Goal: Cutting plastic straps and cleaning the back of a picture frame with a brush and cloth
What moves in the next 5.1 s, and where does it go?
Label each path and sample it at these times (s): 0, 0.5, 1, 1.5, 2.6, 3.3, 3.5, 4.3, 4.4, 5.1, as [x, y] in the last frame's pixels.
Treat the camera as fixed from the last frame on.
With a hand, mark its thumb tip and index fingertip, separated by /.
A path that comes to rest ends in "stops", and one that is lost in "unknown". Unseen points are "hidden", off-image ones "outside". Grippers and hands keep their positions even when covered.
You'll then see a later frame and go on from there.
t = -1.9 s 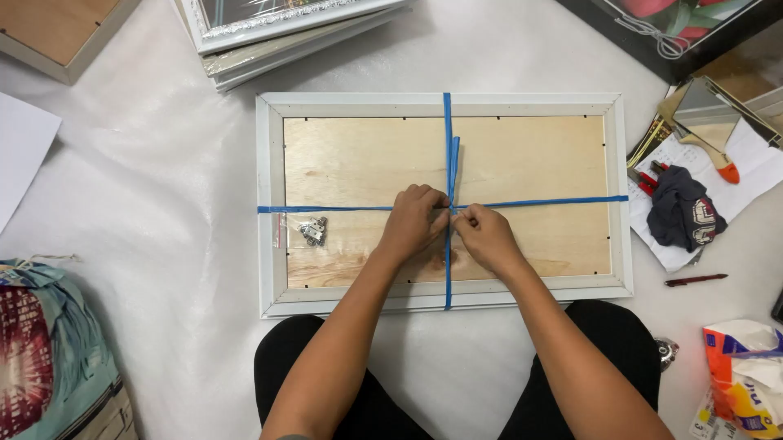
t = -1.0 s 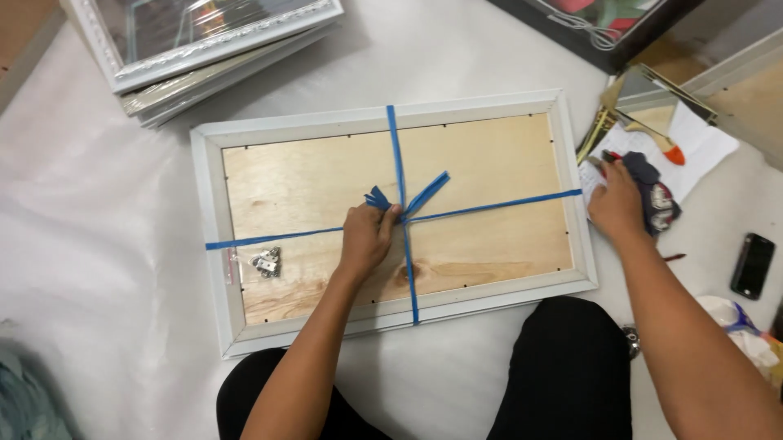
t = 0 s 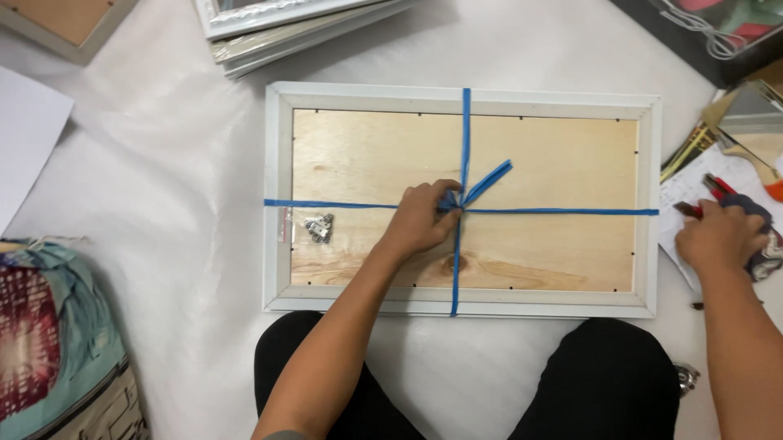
knotted blue plastic strap: [461, 207] [461, 209] [463, 208] [463, 208] [464, 205] [466, 209] [443, 219] [338, 295] stops
red utility knife with extended blade: [692, 210] [625, 266] [491, 284] [480, 284] [512, 264] [498, 251] [520, 215] [478, 359] [478, 357] [484, 351]
left hand: [457, 213]/[458, 190] [460, 202]/[451, 213] [456, 194]/[457, 206] [456, 192]/[455, 209] [457, 196]/[459, 206] [451, 192]/[452, 212] [436, 185]/[435, 208] [257, 322]/[240, 334] [254, 283]/[244, 295] [289, 241]/[282, 234]
right hand: [693, 220]/[702, 212] [639, 225]/[644, 217] [496, 258]/[480, 263] [487, 261]/[470, 266] [508, 238]/[495, 243] [493, 216]/[477, 227] [535, 186]/[499, 196] [496, 380]/[493, 376] [497, 376]/[496, 375] [312, 234]/[323, 193]

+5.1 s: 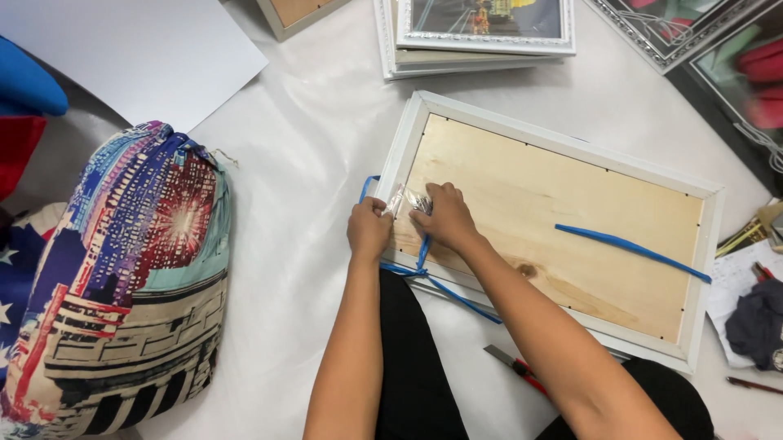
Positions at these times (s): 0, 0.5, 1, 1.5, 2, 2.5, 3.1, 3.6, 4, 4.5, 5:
red utility knife with retracted blade: [763, 273] [763, 273] [763, 273] [763, 273] [763, 273] [763, 273] [763, 273] [763, 273] [768, 303] [658, 268] [454, 236]
small clear bag of metal hardware: [415, 203] [390, 205] [396, 202] [434, 208] [592, 327] outside outside outside outside outside hidden
dark gray printed cloth: [757, 324] [757, 324] [757, 324] [757, 324] [757, 324] [757, 324] [757, 324] [757, 324] [726, 376] [746, 377] [746, 377]
left hand: [389, 218]/[384, 212] [389, 213]/[383, 210] [393, 212]/[383, 208] [396, 208]/[386, 204] [393, 208]/[390, 208] [380, 204]/[372, 210] [382, 205]/[371, 208] [386, 218]/[375, 227] [391, 224]/[373, 218] [437, 214]/[417, 198] [377, 213]/[376, 207]
right hand: [414, 216]/[429, 189] [390, 202]/[407, 198] [399, 196]/[397, 196] [438, 197]/[432, 193] [577, 309]/[573, 311] outside outside outside [778, 319]/outside [717, 296]/[680, 257] [459, 245]/[449, 234]

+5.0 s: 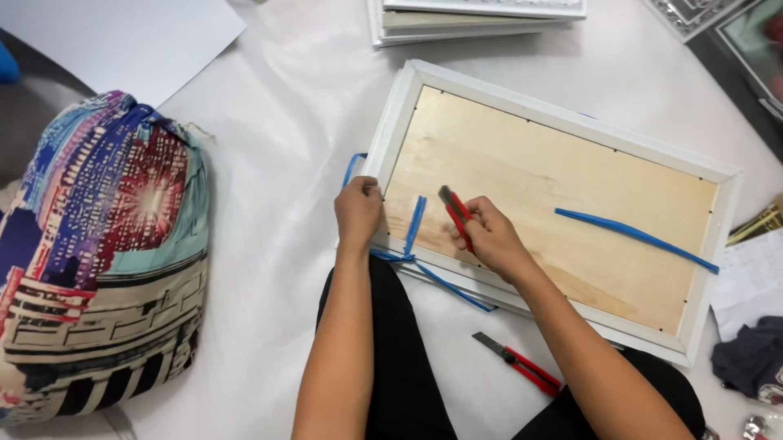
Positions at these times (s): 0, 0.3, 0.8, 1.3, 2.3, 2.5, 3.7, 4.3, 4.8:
red utility knife with retracted blade: [459, 216] [395, 188] [378, 184] [376, 185] [378, 186] [377, 186] [364, 186] [398, 180] [398, 181]
left hand: [378, 192]/[377, 186] [367, 190]/[367, 185] [365, 190]/[373, 184] [364, 190]/[373, 184] [364, 191]/[371, 185] [363, 191]/[371, 185] [355, 187]/[356, 183] [373, 186]/[374, 188] [374, 191]/[374, 194]
right hand: [465, 225]/[455, 214] [399, 192]/[410, 200] [392, 190]/[402, 199] [390, 191]/[398, 199] [390, 191]/[396, 199] [391, 191]/[396, 201] [372, 183]/[375, 198] [404, 178]/[414, 195] [405, 180]/[418, 199]

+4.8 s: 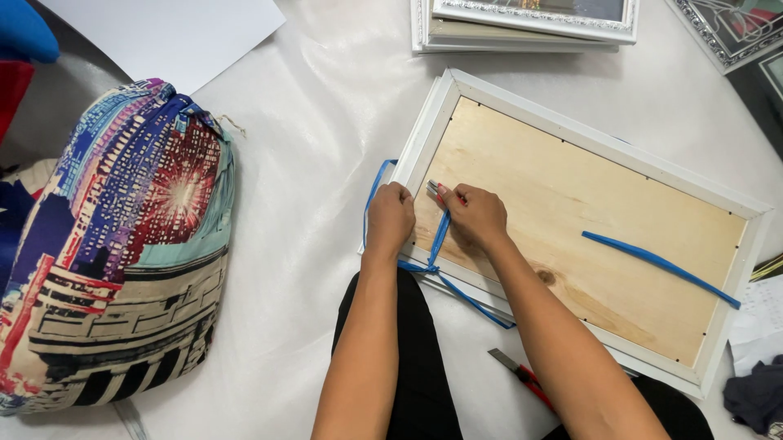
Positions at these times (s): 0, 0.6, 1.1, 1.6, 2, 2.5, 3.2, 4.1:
red utility knife with retracted blade: [440, 192] [441, 191] [433, 203] [424, 192] [428, 196] [432, 184] [423, 184] [431, 193]
left hand: [408, 199]/[408, 201] [401, 197]/[399, 200] [399, 196]/[397, 194] [400, 201]/[411, 194] [397, 206]/[390, 201] [403, 203]/[390, 203] [400, 202]/[391, 203] [403, 200]/[405, 184]
right hand: [442, 190]/[451, 210] [441, 188]/[449, 209] [429, 203]/[445, 212] [418, 196]/[436, 199] [410, 195]/[431, 212] [419, 184]/[436, 194] [396, 159]/[415, 182] [427, 200]/[434, 195]

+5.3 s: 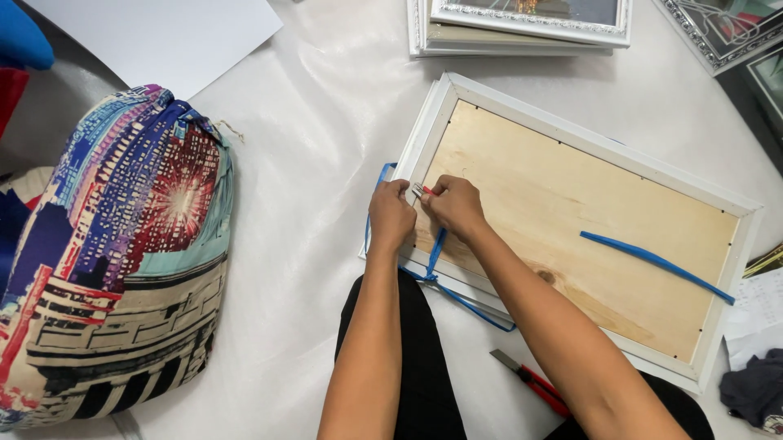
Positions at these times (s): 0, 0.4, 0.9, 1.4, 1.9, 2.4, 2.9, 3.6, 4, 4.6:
red utility knife with retracted blade: [428, 192] [429, 193] [428, 189] [457, 185] [472, 182] [486, 179] [509, 176] [469, 177] [571, 230] outside
left hand: [400, 198]/[408, 188] [399, 200]/[409, 188] [398, 198]/[408, 187] [395, 196]/[400, 184] [415, 195]/[408, 181] [474, 187]/[465, 181] [466, 180]/[465, 184] [388, 180]/[382, 167] [472, 213]/[459, 186] [475, 206]/[470, 207]
right hand: [426, 200]/[430, 196] [427, 199]/[432, 195] [428, 198]/[433, 195] [417, 183]/[432, 187] [435, 154]/[449, 177] [490, 182]/[493, 184] [502, 187]/[506, 190] [467, 188]/[469, 181] [554, 224]/[554, 211] outside

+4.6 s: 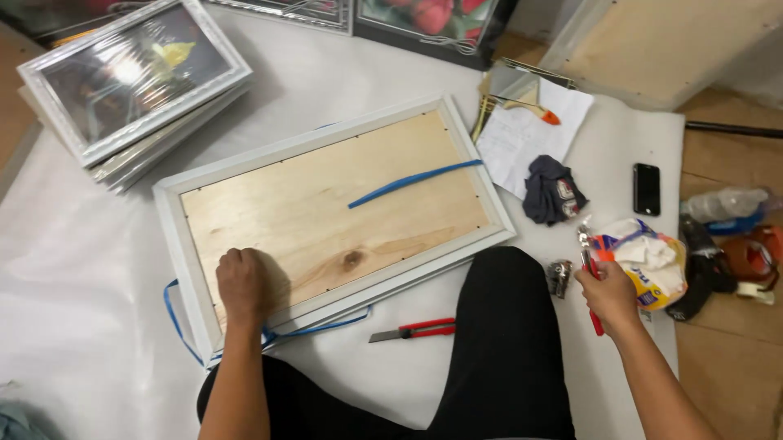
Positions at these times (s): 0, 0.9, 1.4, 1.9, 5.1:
white picture frame with plywood back: [335, 221] [335, 221] [335, 221] [352, 220] hidden
left hand: [252, 259]/[250, 263] [340, 279]/[330, 280] [228, 299]/[195, 311] [230, 290]/[190, 305] [366, 273]/[329, 248]
right hand: [580, 275]/[592, 268] [441, 199]/[430, 174] [520, 186]/[535, 167] [472, 191]/[470, 183] unknown

